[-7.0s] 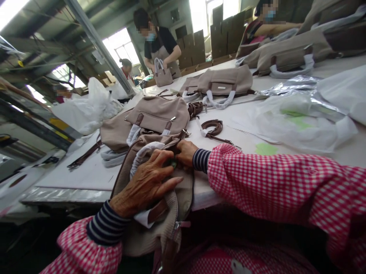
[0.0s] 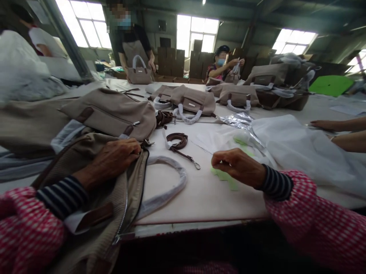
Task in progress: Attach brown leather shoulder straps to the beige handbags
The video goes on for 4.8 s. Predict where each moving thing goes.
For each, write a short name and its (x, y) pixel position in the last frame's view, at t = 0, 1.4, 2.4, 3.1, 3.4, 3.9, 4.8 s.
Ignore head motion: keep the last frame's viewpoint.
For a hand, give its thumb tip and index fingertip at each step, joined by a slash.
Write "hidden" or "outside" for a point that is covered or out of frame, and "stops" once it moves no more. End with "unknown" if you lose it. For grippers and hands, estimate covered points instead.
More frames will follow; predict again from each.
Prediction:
beige handbag with wrapped handles: (97, 202) (110, 209) (100, 210) stops
brown leather shoulder strap: (178, 142) (178, 140) (170, 144) stops
left hand: (139, 153)/(138, 157) (135, 153)/(136, 156) (140, 152)/(136, 155) (137, 152)/(133, 154) (137, 153)/(133, 154) (129, 153)/(136, 151) (118, 155)/(126, 158)
right hand: (215, 168)/(219, 172) (189, 152)/(189, 157) (142, 162)/(142, 164) (142, 160)/(141, 163) (141, 159)/(140, 161) (137, 157)/(138, 156) (133, 160)/(132, 156)

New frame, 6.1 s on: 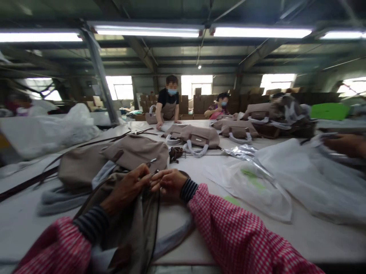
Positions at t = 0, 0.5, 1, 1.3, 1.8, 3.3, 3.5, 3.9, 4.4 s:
beige handbag with wrapped handles: (129, 222) (121, 251) (122, 250) (120, 252) (126, 239) (114, 241) (112, 237) (115, 222) (110, 240)
brown leather shoulder strap: (180, 176) (158, 181) (154, 182) (153, 186) (181, 177) (174, 174) (177, 170) (155, 191) (152, 193)
left hand: (153, 175)/(148, 181) (153, 180)/(154, 179) (153, 180)/(153, 172) (153, 182)/(153, 174) (151, 182)/(149, 174) (128, 226)/(127, 223) (123, 213)/(120, 212) (118, 196)/(121, 197) (130, 207)/(132, 210)
right hand: (156, 181)/(153, 181) (156, 170)/(160, 168) (152, 177)/(157, 177) (150, 181)/(154, 181) (149, 182)/(154, 182) (172, 188)/(174, 173) (166, 189)/(170, 172) (142, 233)/(140, 214) (145, 232)/(141, 212)

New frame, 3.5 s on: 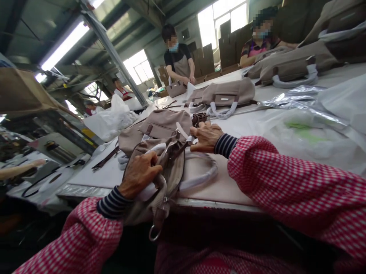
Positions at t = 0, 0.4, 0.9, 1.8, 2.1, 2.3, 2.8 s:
beige handbag with wrapped handles: (156, 180) (155, 173) (156, 182) (157, 179) (159, 173) stops
brown leather shoulder strap: (197, 133) (181, 152) (179, 155) (193, 145) (192, 145) (192, 149) (191, 149)
left hand: (159, 167)/(156, 166) (152, 157)/(153, 157) (165, 164)/(167, 166) (164, 160)/(162, 153) (166, 163)/(164, 163) (166, 163)/(165, 164) (170, 160)/(171, 163)
right hand: (189, 150)/(192, 136) (176, 180)/(173, 168) (178, 180)/(174, 167) (193, 134)/(187, 139) (191, 136)/(186, 141) (189, 138)/(186, 144) (189, 140)/(185, 146)

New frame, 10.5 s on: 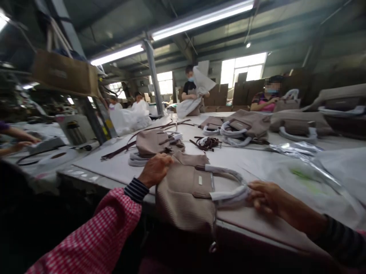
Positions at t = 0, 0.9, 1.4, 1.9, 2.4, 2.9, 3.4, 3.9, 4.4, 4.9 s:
beige handbag with wrapped handles: (186, 190) (189, 194) (191, 198) (184, 197) (182, 200) (183, 202) (181, 201) (181, 201) (184, 194) (179, 188)
left hand: (168, 169)/(176, 165) (208, 202)/(205, 188) (196, 164)/(192, 165) (213, 165)/(211, 163) (196, 165)/(196, 161) (202, 159)/(200, 161) unknown

